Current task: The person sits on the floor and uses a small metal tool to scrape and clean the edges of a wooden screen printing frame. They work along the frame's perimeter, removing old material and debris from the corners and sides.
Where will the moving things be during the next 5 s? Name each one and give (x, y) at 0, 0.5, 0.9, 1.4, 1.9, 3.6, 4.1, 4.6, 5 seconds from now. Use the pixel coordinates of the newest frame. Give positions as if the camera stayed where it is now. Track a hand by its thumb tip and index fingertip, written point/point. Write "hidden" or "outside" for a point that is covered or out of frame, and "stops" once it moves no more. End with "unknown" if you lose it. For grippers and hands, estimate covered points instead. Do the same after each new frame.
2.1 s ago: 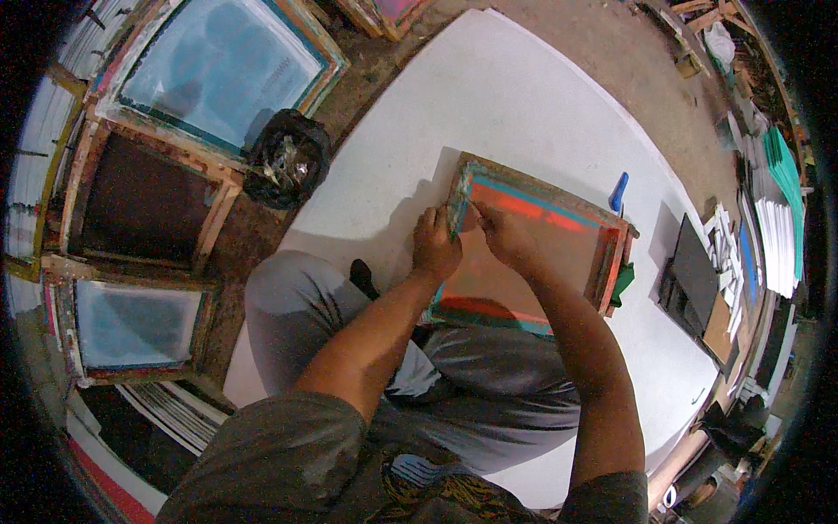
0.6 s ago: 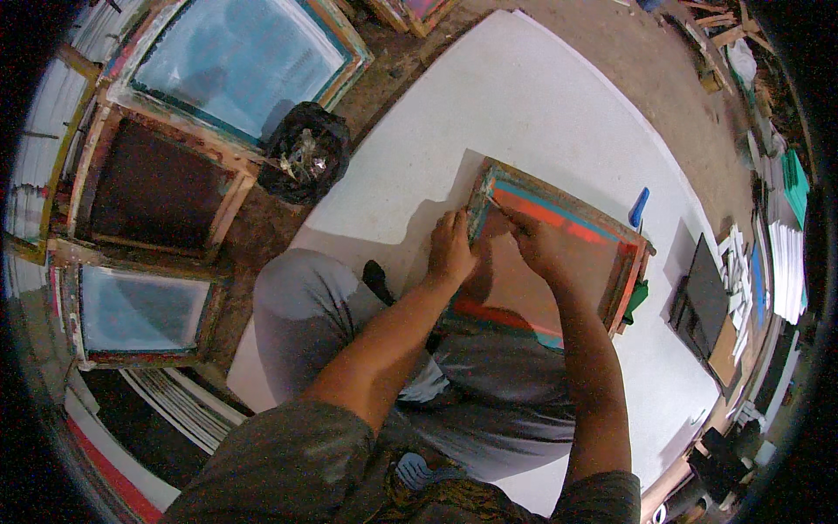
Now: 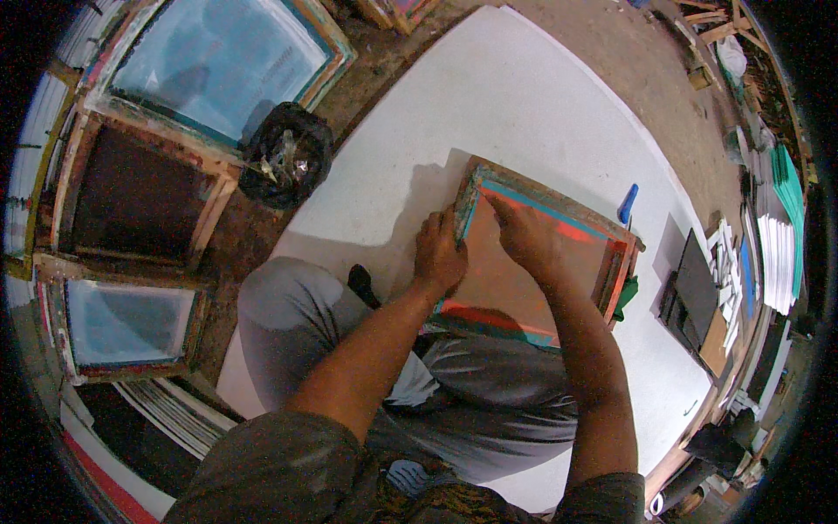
right hand: (499, 215)/(488, 189) (497, 214)/(484, 189) (496, 223)/(486, 194) (493, 210)/(482, 192) (488, 215)/(481, 196) (491, 213)/(490, 188) (490, 208)/(485, 188) (499, 213)/(504, 197) (495, 231)/(496, 219)

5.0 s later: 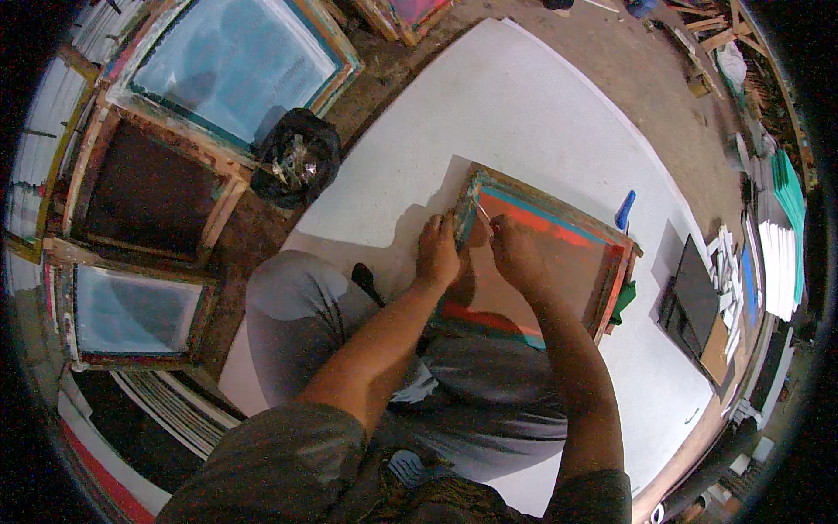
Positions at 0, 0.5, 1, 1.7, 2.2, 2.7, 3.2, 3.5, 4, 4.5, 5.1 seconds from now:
right hand: (496, 236)/(497, 225) (495, 240)/(487, 219) (493, 237)/(485, 220) (492, 236)/(485, 218) (497, 221)/(497, 212) (491, 219)/(493, 217) (491, 223)/(494, 210) (495, 225)/(498, 208) (497, 240)/(493, 222) (496, 240)/(483, 219) (495, 253)/(477, 227)

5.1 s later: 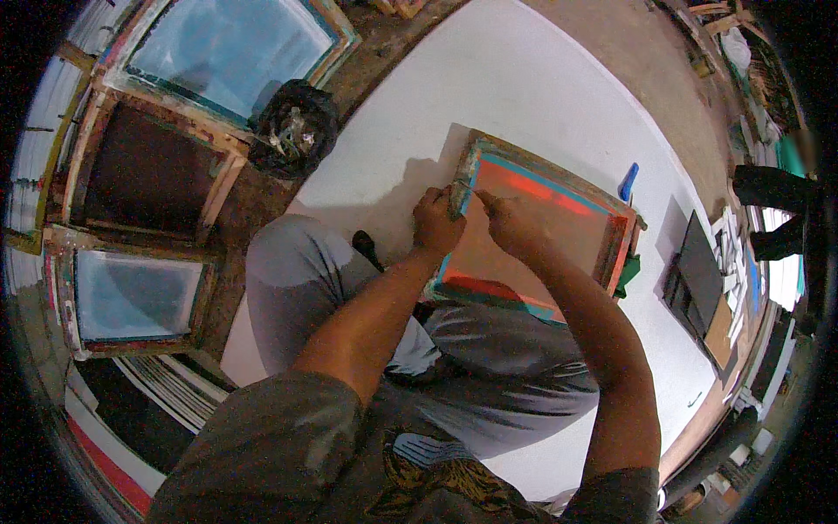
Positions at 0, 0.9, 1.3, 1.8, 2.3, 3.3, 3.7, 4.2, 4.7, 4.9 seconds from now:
small metal scraping tool: (477, 193) (480, 192) (475, 189) (479, 191) (481, 184) (481, 186) (481, 185) (481, 184) (484, 185) (489, 180)
right hand: (496, 221)/(478, 195) (498, 214)/(490, 198) (496, 216)/(488, 198) (496, 212)/(489, 192) (503, 204)/(487, 183) (496, 211)/(488, 192) (494, 210)/(488, 190) (489, 202)/(485, 184) (501, 203)/(495, 184) (501, 199)/(496, 178)

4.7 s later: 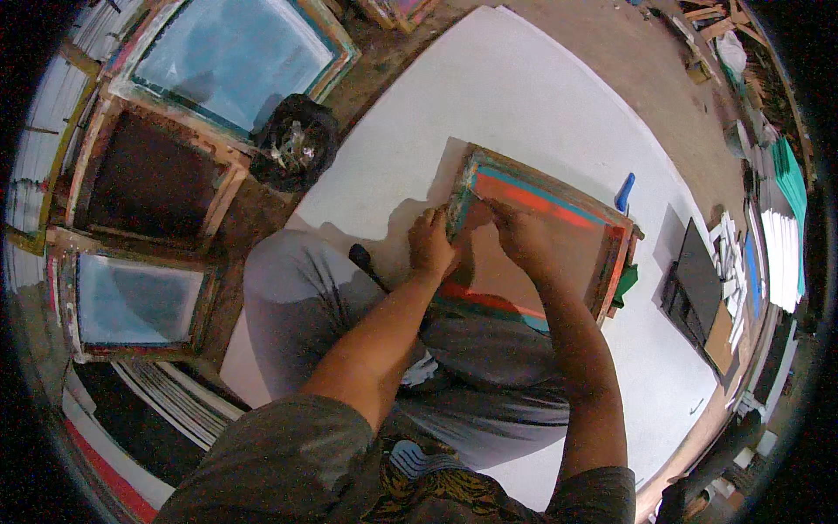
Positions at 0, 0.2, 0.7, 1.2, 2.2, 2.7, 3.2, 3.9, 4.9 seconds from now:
right hand: (498, 217)/(492, 198) (498, 212)/(492, 192) (494, 208)/(487, 188) (488, 210)/(484, 191) (490, 200)/(481, 193) (494, 214)/(485, 196) (496, 216)/(487, 197) (490, 213)/(480, 193) (498, 212)/(490, 194)

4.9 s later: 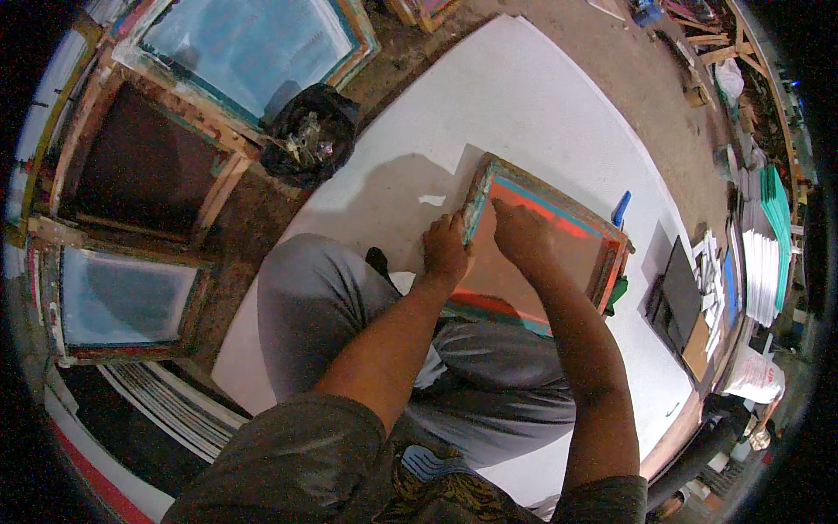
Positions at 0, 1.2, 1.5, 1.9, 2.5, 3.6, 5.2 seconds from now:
small metal scraping tool: (491, 199) (487, 203) (486, 204) (484, 201) (486, 209) (486, 199) (493, 182)
right hand: (506, 220)/(497, 202) (500, 228)/(492, 204) (498, 226)/(490, 201) (498, 231)/(487, 200) (491, 226)/(486, 201) (497, 212)/(490, 195) (492, 187)/(497, 189)

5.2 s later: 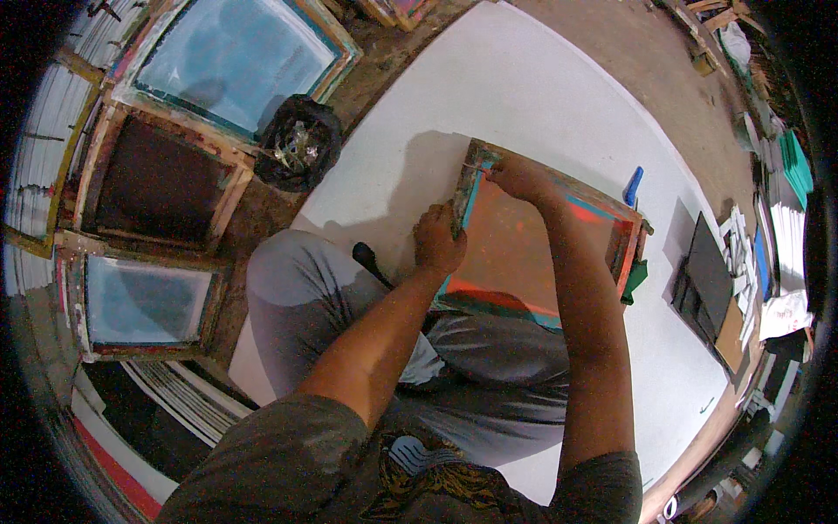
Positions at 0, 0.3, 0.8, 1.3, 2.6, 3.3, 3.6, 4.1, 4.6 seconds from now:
small metal scraping tool: (488, 170) (479, 191) (477, 198) (473, 202) (475, 198) (479, 200) (479, 196) (471, 205) (472, 202)
right hand: (487, 175)/(495, 177) (492, 203)/(494, 194) (495, 216)/(484, 198) (484, 222)/(481, 207) (493, 219)/(481, 201) (486, 218)/(475, 198) (493, 221)/(486, 195) (490, 227)/(479, 205) (492, 224)/(479, 203)

